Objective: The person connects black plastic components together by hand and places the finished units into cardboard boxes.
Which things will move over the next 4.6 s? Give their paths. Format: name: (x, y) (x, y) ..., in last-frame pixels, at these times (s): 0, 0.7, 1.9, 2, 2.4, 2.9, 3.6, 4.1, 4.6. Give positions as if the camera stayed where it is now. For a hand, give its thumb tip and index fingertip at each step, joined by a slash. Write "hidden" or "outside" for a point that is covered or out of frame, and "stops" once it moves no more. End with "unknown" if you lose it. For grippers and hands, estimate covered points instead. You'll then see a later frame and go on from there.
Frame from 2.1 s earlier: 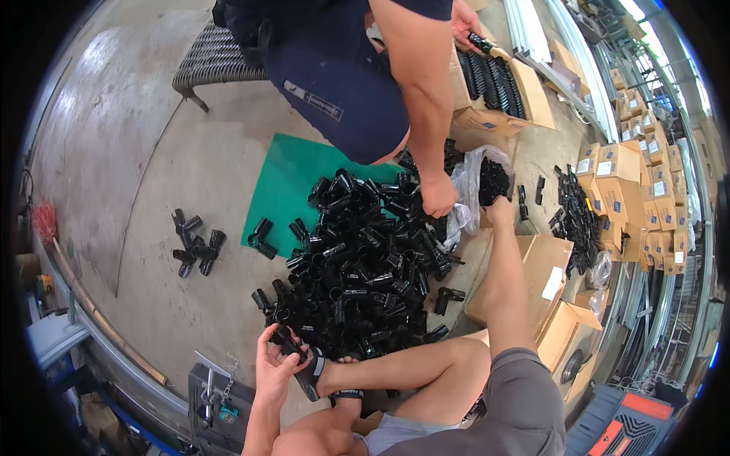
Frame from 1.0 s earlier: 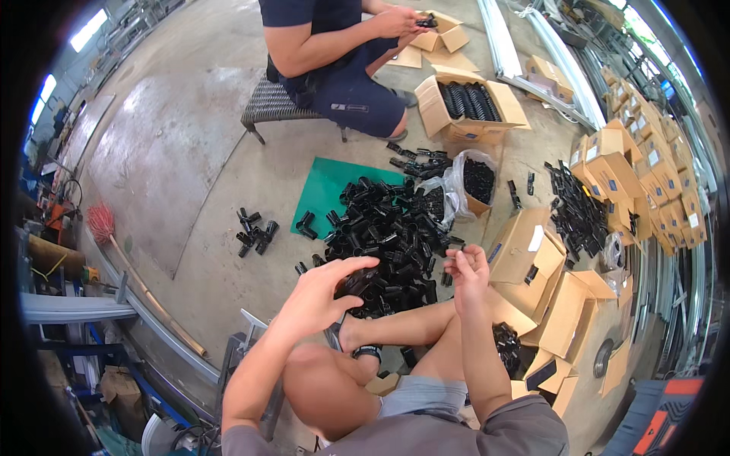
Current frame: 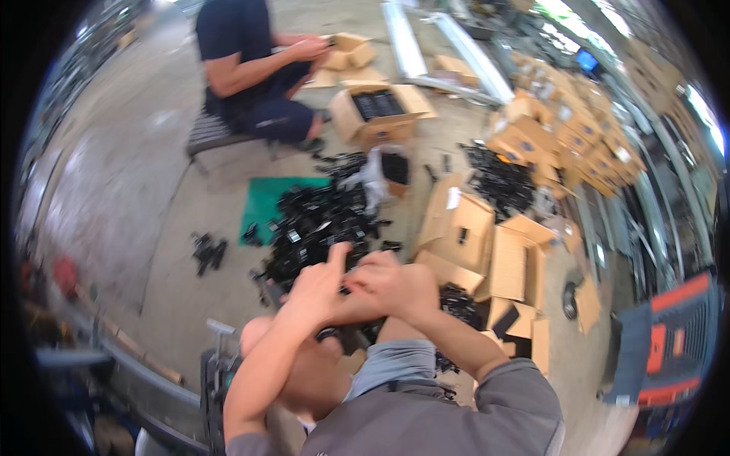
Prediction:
black plastic pipe connector: (347, 278) (334, 280) (344, 271) (348, 270) (363, 280) (336, 311) (293, 228) (282, 215) (304, 223)
left hand: (342, 293)/(344, 246) (332, 297)/(328, 267) (342, 287)/(342, 261) (342, 290)/(350, 258) (354, 301)/(360, 266) (321, 317)/(310, 276) (274, 229)/(275, 202) (275, 219)/(273, 204) (300, 225)/(299, 222)
right hand: (350, 286)/(349, 281) (343, 288)/(340, 279) (355, 270)/(355, 250) (355, 272)/(353, 251) (378, 283)/(378, 258) (370, 307)/(370, 281) (314, 203)/(312, 193) (286, 185)/(285, 186) (333, 190)/(330, 190)

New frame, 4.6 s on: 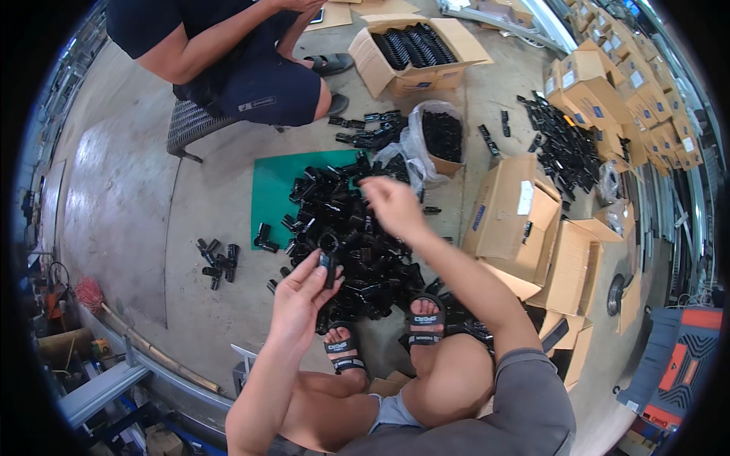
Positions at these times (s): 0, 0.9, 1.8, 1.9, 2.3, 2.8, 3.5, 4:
black plastic pipe connector: (327, 258) (315, 218) (349, 250) (364, 245) (384, 239) (386, 240) (405, 249) (434, 272)
left hand: (321, 268)/(321, 251) (306, 229)/(311, 211) (348, 285)/(333, 222) (361, 283)/(343, 214) (388, 275)/(367, 217) (388, 273)/(369, 219) (401, 281)/(389, 230) (433, 293)/(426, 248)
right hand: (367, 189)/(363, 186) (389, 182)/(386, 176) (386, 269)/(384, 247) (404, 265)/(403, 242) (418, 261)/(424, 247) (412, 261)/(419, 262) (427, 276)/(438, 274) (434, 248)/(434, 226)

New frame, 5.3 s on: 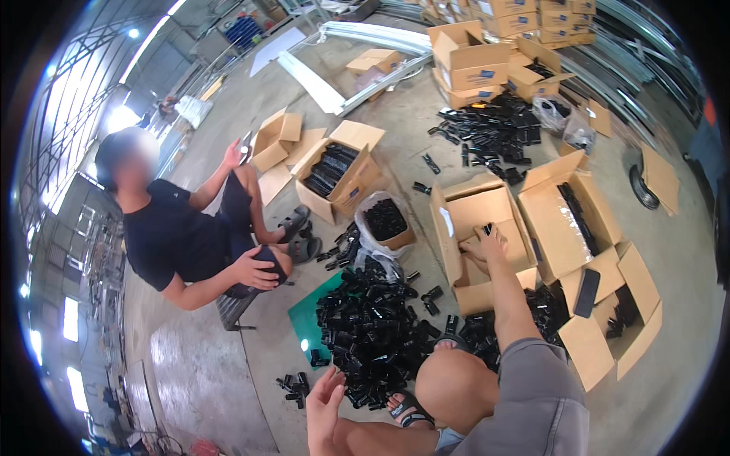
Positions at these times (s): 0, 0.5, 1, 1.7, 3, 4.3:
black plastic connector half: (487, 229) (484, 248) (374, 325) (341, 336) (325, 303) (347, 302)
black plastic connector half: hidden hidden (337, 312) (293, 339) (298, 328) (319, 335)
left hand: (340, 387)/(331, 368) (355, 382)/(347, 366) (347, 340)/(353, 311) (278, 343)/(280, 325) (301, 345)/(283, 318) (332, 349)/(296, 320)
right hand: (467, 243)/(477, 224) (480, 252)/(483, 247) (342, 321)/(349, 339) (307, 343)/(308, 344) (312, 330)/(305, 309) (321, 326)/(311, 308)

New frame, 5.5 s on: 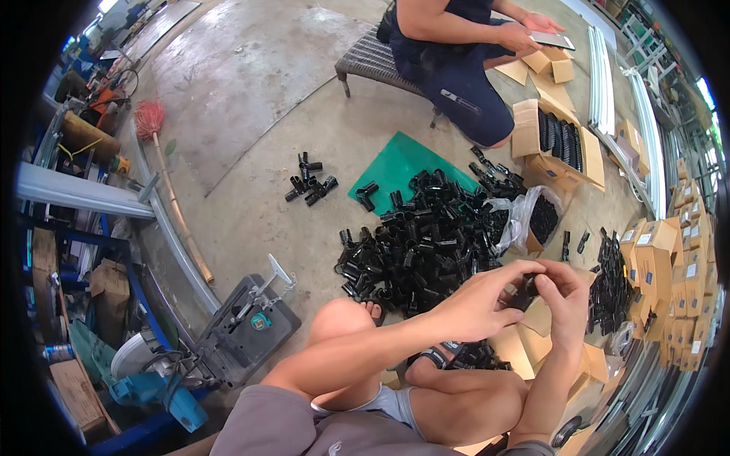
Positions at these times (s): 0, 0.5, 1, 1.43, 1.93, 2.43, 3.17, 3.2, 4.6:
black plastic connector half: (525, 291) (486, 247) (471, 255) (460, 244) (478, 245) (479, 276) hidden hidden (488, 251)
black plastic connector half: (519, 293) (481, 245) (468, 254) (457, 242) (474, 245) (475, 277) hidden hidden (485, 249)
left hand: (518, 316)/(539, 265) (485, 266)/(493, 218) (465, 273)/(485, 240) (456, 260)/(476, 223) (460, 266)/(480, 214) (470, 285)/(487, 220) (468, 283)/(484, 220) (468, 283)/(484, 221) (485, 263)/(478, 243)
right hand: (539, 279)/(538, 261) (537, 244)/(537, 250) (529, 232)/(529, 234) (536, 236)/(536, 232) (503, 243)/(505, 233) (486, 274)/(487, 266) (489, 283)/(483, 272) (490, 282)/(483, 271) (485, 236)/(486, 234)

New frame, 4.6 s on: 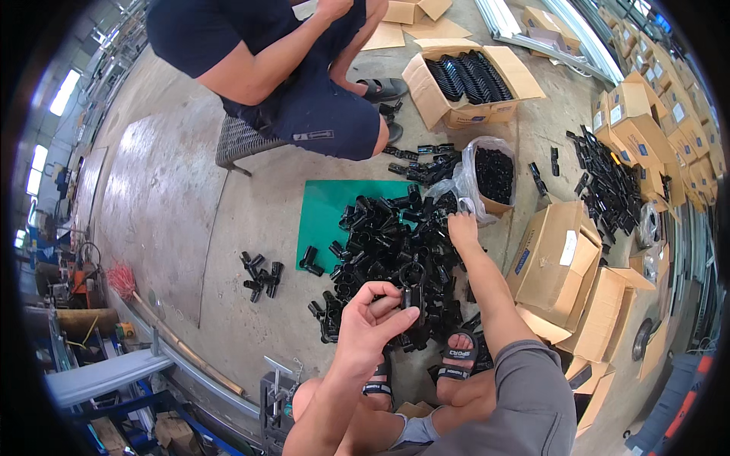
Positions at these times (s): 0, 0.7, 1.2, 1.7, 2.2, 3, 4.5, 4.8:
black plastic connector half: (413, 296) (398, 275) (422, 305) (419, 333) (426, 332) (441, 330) (398, 347) (424, 347)
black plastic connector half: (407, 296) (389, 275) (413, 305) (409, 333) (418, 331) (432, 330) (384, 346) (414, 346)
left hand: (413, 312)/(398, 293) (390, 294)/(382, 278) (425, 337)/(398, 307) (417, 371)/(391, 337) (425, 365)/(398, 333) (435, 370)/(412, 336) (360, 371)/(394, 325) (404, 361)/(413, 324)
right hand: (453, 223)/(454, 220) (448, 206)/(447, 198) (448, 323)/(447, 305) (445, 346)/(449, 329) (450, 343)/(454, 327) (459, 337)/(465, 323) (454, 359)/(461, 348) (442, 365)/(449, 363)

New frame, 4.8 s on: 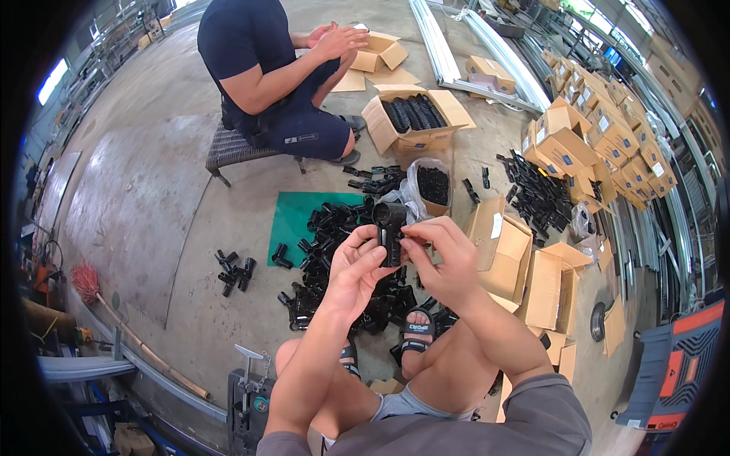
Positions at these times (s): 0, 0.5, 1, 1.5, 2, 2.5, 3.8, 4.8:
black plastic connector half: (391, 233) (400, 248) hidden hidden hidden hidden hidden hidden
black plastic connector half: (384, 233) (395, 249) hidden hidden hidden hidden hidden hidden
handful of black plastic connector parts: hidden hidden hidden hidden (518, 395) (515, 388) (511, 374) (514, 380)
left hand: (379, 248)/(381, 229) (404, 267)/(388, 244) (414, 291)/(410, 263) (335, 268)/(335, 257) (252, 336)/(239, 340) (272, 362)/(254, 356) stops
right hand: (405, 243)/(409, 231) (406, 230)/(408, 209) (469, 315)/(473, 325) (528, 359)/(525, 364) (510, 403)/(524, 396) (508, 394)/(522, 389) (505, 378)/(501, 383) (509, 383)/(516, 383)

